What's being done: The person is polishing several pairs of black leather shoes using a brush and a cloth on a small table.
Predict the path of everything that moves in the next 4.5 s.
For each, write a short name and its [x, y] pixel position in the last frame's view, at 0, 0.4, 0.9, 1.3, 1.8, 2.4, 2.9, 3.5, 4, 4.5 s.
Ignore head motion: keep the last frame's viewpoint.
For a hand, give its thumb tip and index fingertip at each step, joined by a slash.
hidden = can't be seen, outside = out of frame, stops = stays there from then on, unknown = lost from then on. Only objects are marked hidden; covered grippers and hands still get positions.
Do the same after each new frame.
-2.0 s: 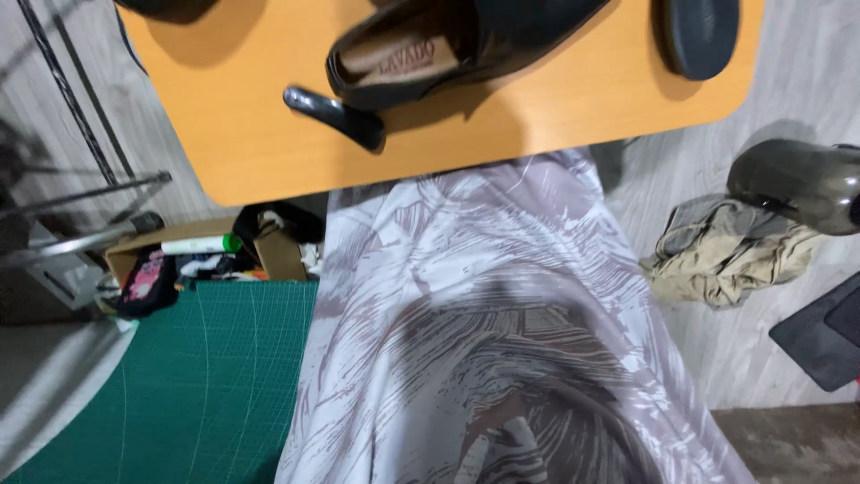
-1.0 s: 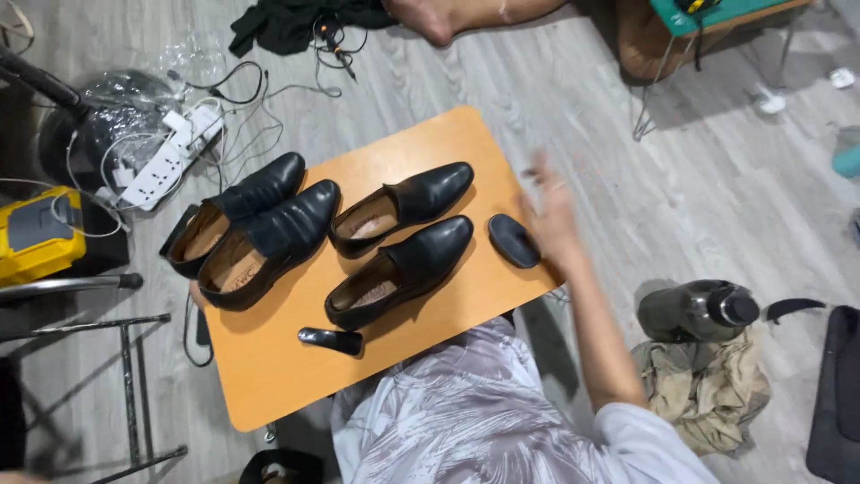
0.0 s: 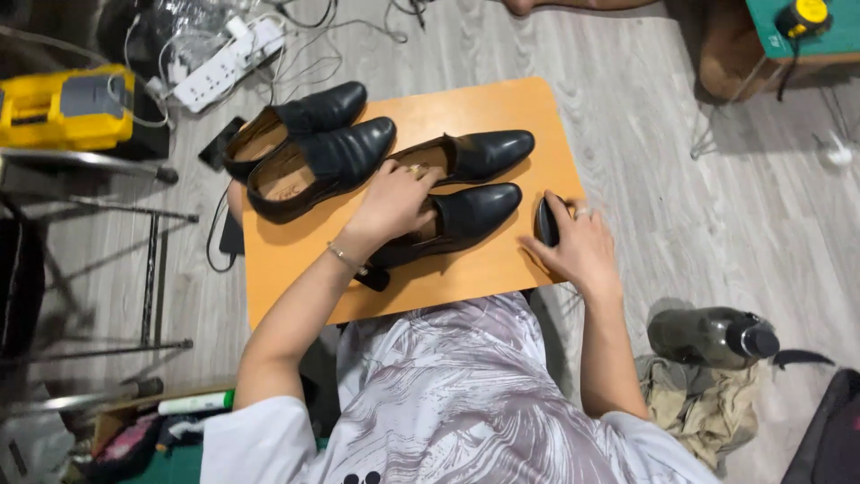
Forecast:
pair of smooth black leather shoes (Lavado): [446, 204] [450, 203] [452, 205] [473, 180] [497, 160] [491, 146] stops
pair of creased black leather loafers (MWC): [309, 153] [309, 153] [309, 153] [309, 153] [309, 153] [327, 156] [324, 176] [347, 207] stops
black oval shoe brush: [547, 222] [515, 156] [517, 162] [551, 156] [589, 165] [499, 225] [444, 214] [384, 212] [418, 217] [431, 204]
left hand: [430, 215]/[435, 169] [434, 210]/[435, 176] [436, 207]/[435, 175] [454, 180]/[463, 159] [488, 135]/[489, 144] [299, 165]/[286, 151] [303, 166]/[290, 164] [320, 201]/[319, 194] [322, 199]/[323, 194] [335, 193]/[330, 185]
right hand: [524, 240]/[547, 194] [492, 174]/[498, 134] [495, 175]/[501, 136] [523, 164]/[551, 128] [560, 172]/[596, 144] [482, 233]/[489, 192] [440, 218]/[442, 171] [376, 225]/[377, 188] [409, 230]/[410, 193] [434, 218]/[414, 184]

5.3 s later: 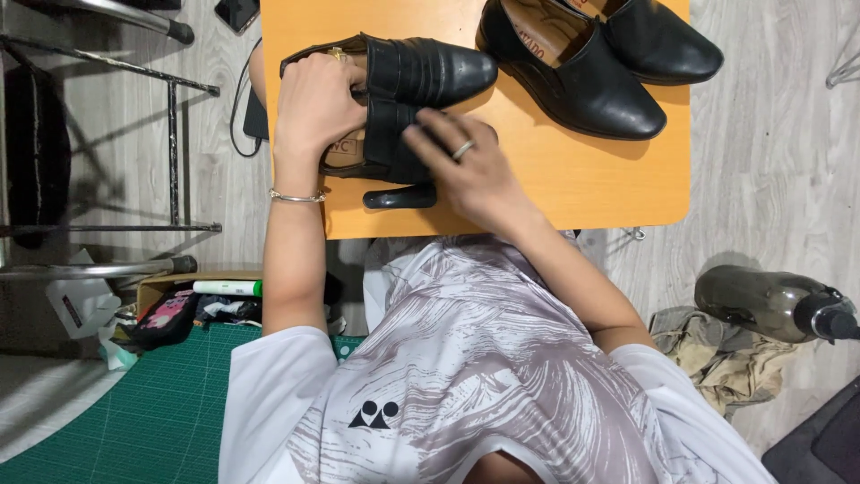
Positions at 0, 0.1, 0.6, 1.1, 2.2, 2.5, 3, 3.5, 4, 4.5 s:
pair of creased black leather loafers (MWC): [384, 113] [383, 112] [391, 117] [392, 111] [395, 104] [387, 97] [390, 93] [393, 97] [387, 100] [386, 96]
black oval shoe brush: [433, 142] [428, 143] [469, 231] [469, 231] [469, 231] [469, 231] [469, 231] [469, 231] [458, 240] [469, 107]
left hand: [365, 96]/[351, 89] [368, 95]/[352, 86] [379, 101]/[353, 101] [390, 95]/[353, 105] [373, 89]/[361, 71] [370, 78]/[341, 83] [378, 73]/[338, 80] [368, 78]/[348, 77] [371, 78]/[334, 84] [370, 75]/[330, 80]
right hand: [438, 163]/[411, 128] [432, 173]/[407, 135] [633, 466]/[610, 447] [702, 473]/[672, 451] outside/[652, 481] outside outside/[684, 463] [564, 274]/[549, 276] [463, 263]/[461, 216] [474, 143]/[473, 100]

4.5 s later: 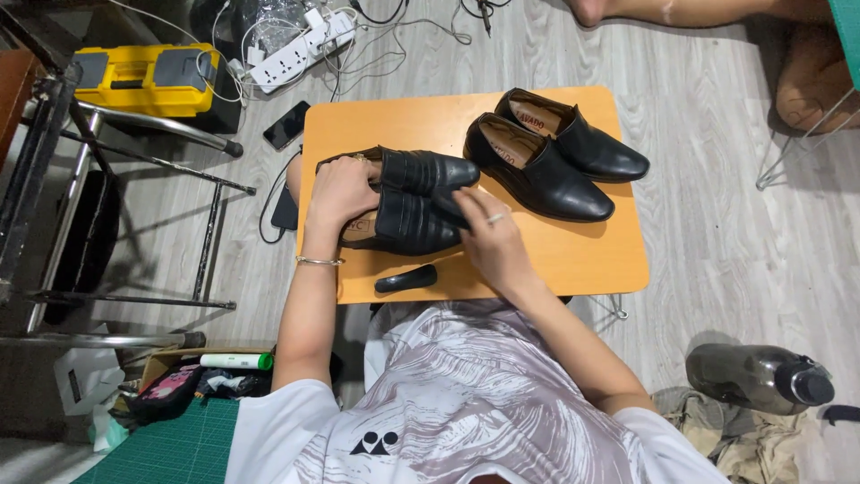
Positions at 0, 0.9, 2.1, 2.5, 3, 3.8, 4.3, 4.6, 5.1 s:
black oval shoe brush: [454, 206] [517, 224] [507, 224] [508, 224] [508, 225] [508, 224] [436, 224] [461, 221] [456, 220]
right hand: [458, 229]/[453, 196] [513, 236]/[516, 205] [501, 241]/[505, 212] [500, 241]/[506, 210] [499, 242]/[507, 207] [499, 241]/[512, 210] [432, 243]/[439, 211] [450, 237]/[459, 205] [445, 237]/[454, 206]

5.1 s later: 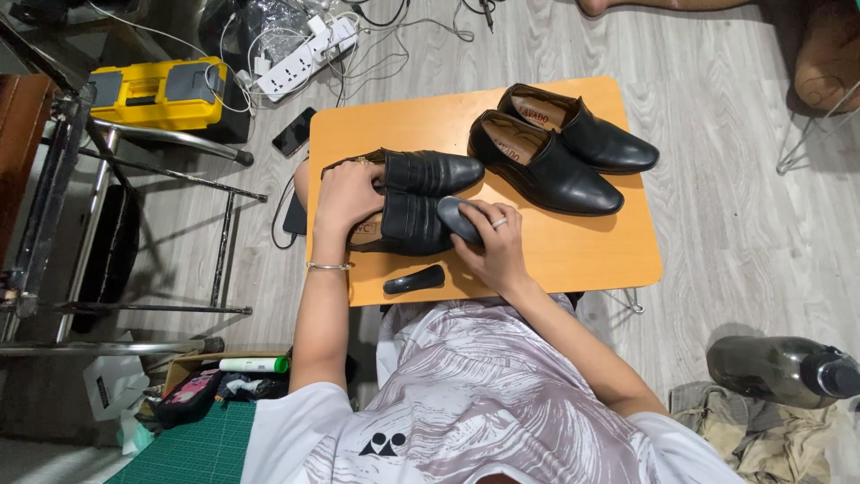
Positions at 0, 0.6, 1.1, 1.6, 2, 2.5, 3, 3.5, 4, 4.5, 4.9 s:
black oval shoe brush: [460, 221] [445, 233] [446, 234] [451, 224] [446, 232] [457, 229] [464, 225] [466, 226] [460, 229] [457, 236] [456, 240]
right hand: [449, 237]/[456, 206] [437, 248]/[440, 216] [439, 249]/[442, 217] [444, 242]/[449, 209] [442, 248]/[442, 217] [446, 245]/[449, 214] [455, 240]/[467, 206] [455, 240]/[461, 210] [452, 246]/[464, 214] [449, 251]/[457, 224] [448, 255]/[458, 227]

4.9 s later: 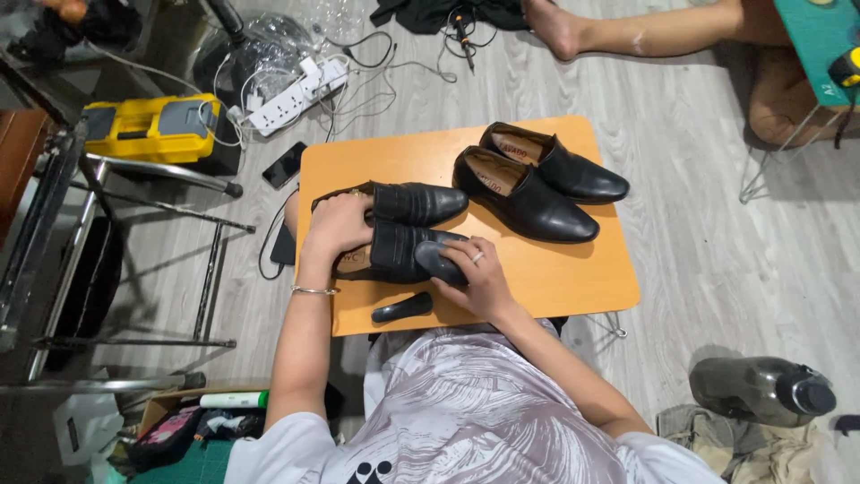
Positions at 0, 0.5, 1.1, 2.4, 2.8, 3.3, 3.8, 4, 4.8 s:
pair of smooth black leather shoes (Lavado): [537, 186] [537, 186] [537, 186] [537, 186] [537, 186] [537, 186] [536, 179] [540, 187] [504, 226]
pair of creased black leather loafers (MWC): [390, 234] [393, 232] [391, 234] [371, 207] [365, 183] [360, 179] [352, 181] stops
black oval shoe brush: [439, 262] [459, 248] [491, 243] [493, 244] [492, 246] [493, 246] [504, 250] [557, 264] [573, 225]
left hand: [382, 228]/[362, 223] [383, 226]/[367, 222] [387, 225]/[374, 223] [353, 202]/[349, 200] [350, 171]/[344, 172] [336, 173]/[331, 153] [504, 174]/[523, 148] [519, 173]/[525, 167] [488, 222]/[478, 209]
right hand: [432, 277]/[440, 250] [452, 263]/[462, 234] [480, 255]/[490, 228] [485, 258]/[493, 232] [484, 259]/[492, 233] [485, 260]/[493, 233] [512, 258]/[513, 237] [568, 261]/[565, 242] [556, 230]/[581, 207]

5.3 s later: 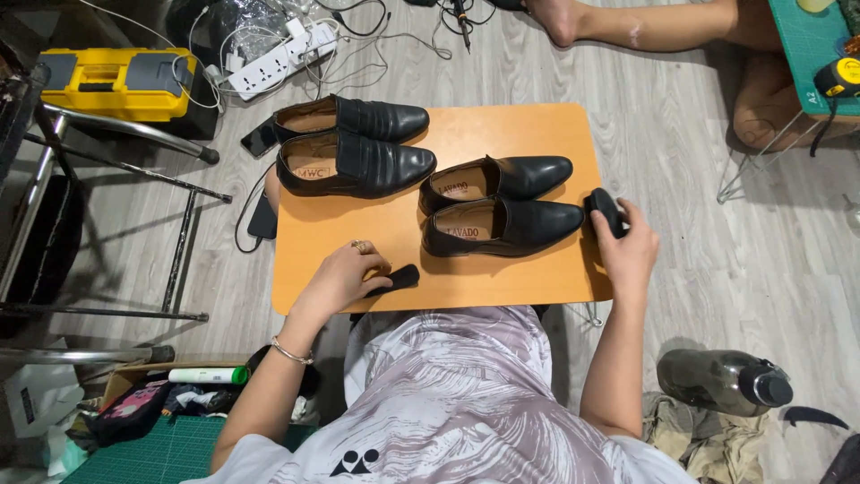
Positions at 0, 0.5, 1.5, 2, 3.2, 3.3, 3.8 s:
pair of smooth black leather shoes (Lavado): [500, 212] [500, 212] [503, 213] [495, 219] [466, 236] stops
slim glossy black handled brush: [392, 280] [392, 277] [564, 213] [531, 223] [508, 234] [523, 233] [473, 251]
left hand: [393, 285]/[387, 269] [389, 286]/[389, 268] [488, 213]/[485, 184] [464, 220]/[466, 206] [447, 237]/[443, 217] stops
right hand: [596, 215]/[620, 203] [588, 222]/[607, 207] [580, 229]/[572, 220] [535, 236]/[539, 224] [515, 247]/[516, 223] [528, 245]/[532, 222] [480, 267]/[482, 237]

